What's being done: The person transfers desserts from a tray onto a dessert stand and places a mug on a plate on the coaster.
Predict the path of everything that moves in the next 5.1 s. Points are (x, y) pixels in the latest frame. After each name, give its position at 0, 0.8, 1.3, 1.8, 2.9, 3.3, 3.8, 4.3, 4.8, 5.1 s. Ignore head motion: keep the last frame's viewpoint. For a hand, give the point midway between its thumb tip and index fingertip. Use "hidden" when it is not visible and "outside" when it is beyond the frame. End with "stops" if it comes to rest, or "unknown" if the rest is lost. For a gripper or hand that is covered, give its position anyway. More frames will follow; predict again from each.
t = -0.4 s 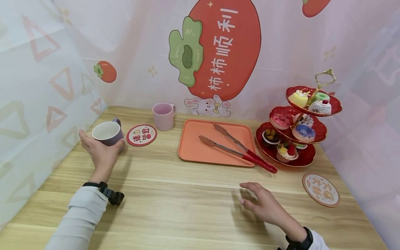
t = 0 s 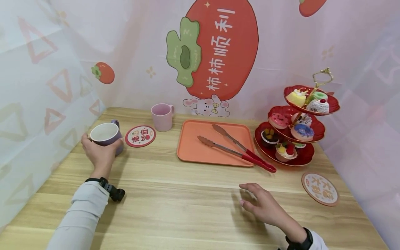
purple mug with white inside: (106, 138) (107, 138) (109, 140) (123, 143) (170, 159) (178, 166) (186, 174) (198, 177) (205, 175) (207, 176)
left hand: (98, 135) (101, 135) (103, 138) (118, 141) (167, 158) (175, 166) (183, 175) (195, 179) (201, 176) (203, 177)
right hand: (237, 195) (238, 195) (239, 192) (238, 189) (234, 186) (228, 183) (224, 182) (220, 177) (216, 173) (219, 176)

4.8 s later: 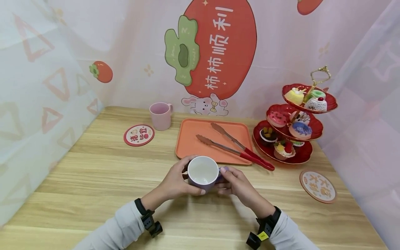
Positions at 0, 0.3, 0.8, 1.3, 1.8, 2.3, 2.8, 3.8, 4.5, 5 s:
purple mug with white inside: (203, 174) (205, 174) (208, 176) (210, 179) (226, 177) (244, 179) (260, 180) (298, 178) (318, 174) (327, 175)
left hand: (200, 175) (202, 175) (205, 177) (206, 179) (200, 177) (193, 179) (189, 183) (185, 187) unknown
right hand: (215, 172) (217, 175) (222, 177) (223, 181) (238, 181) (257, 183) (274, 186) (316, 191) (334, 190) (341, 192)

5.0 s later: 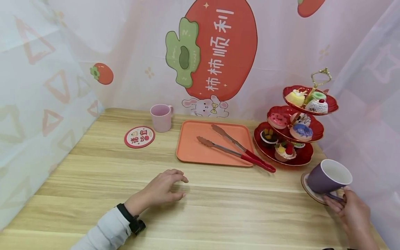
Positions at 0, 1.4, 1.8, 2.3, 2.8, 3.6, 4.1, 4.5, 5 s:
left hand: (182, 190) (181, 187) (180, 186) (178, 183) (178, 184) (178, 183) (167, 168) (151, 153) (134, 144)
right hand: (343, 193) (335, 192) (324, 190) (285, 183) (258, 179) (232, 186) (227, 194) unknown

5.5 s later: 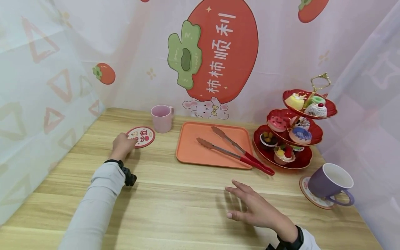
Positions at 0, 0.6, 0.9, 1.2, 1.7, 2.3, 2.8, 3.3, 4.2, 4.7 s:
round red-rimmed coaster with red characters: (140, 138) (141, 137) (141, 137) (143, 137) (142, 136) (142, 134) (147, 134) (163, 139) (193, 158) (209, 172)
left hand: (128, 139) (127, 136) (124, 134) (123, 136) (124, 135) (125, 136) (129, 136) (145, 138) (176, 153) (193, 163)
right hand: (224, 202) (225, 203) (225, 203) (227, 202) (229, 201) (229, 202) (227, 202) (227, 197) (227, 185) (229, 177)

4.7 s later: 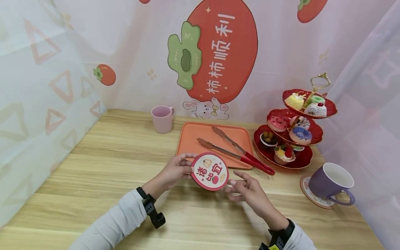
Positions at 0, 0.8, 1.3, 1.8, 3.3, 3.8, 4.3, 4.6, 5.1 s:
round red-rimmed coaster with red characters: (209, 172) (216, 175) (229, 175) (256, 181) (289, 191) (287, 192) stops
left hand: (193, 163) (199, 167) (192, 166) (182, 162) (179, 161) (178, 163) (178, 164) (177, 162) (171, 155)
right hand: (230, 177) (231, 178) (245, 179) (271, 184) (303, 194) (303, 192) (301, 193) (296, 193) (275, 191)

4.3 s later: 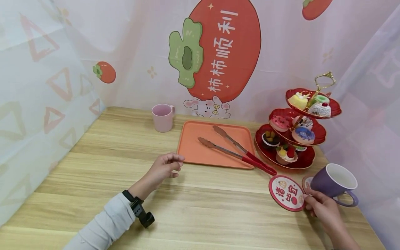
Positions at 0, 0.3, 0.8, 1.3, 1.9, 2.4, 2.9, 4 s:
left hand: (179, 164) (178, 162) (172, 155) (165, 145) (157, 131) (153, 119) (157, 116) (158, 115)
right hand: (303, 194) (299, 194) (277, 192) (259, 191) (241, 193) (234, 197) stops

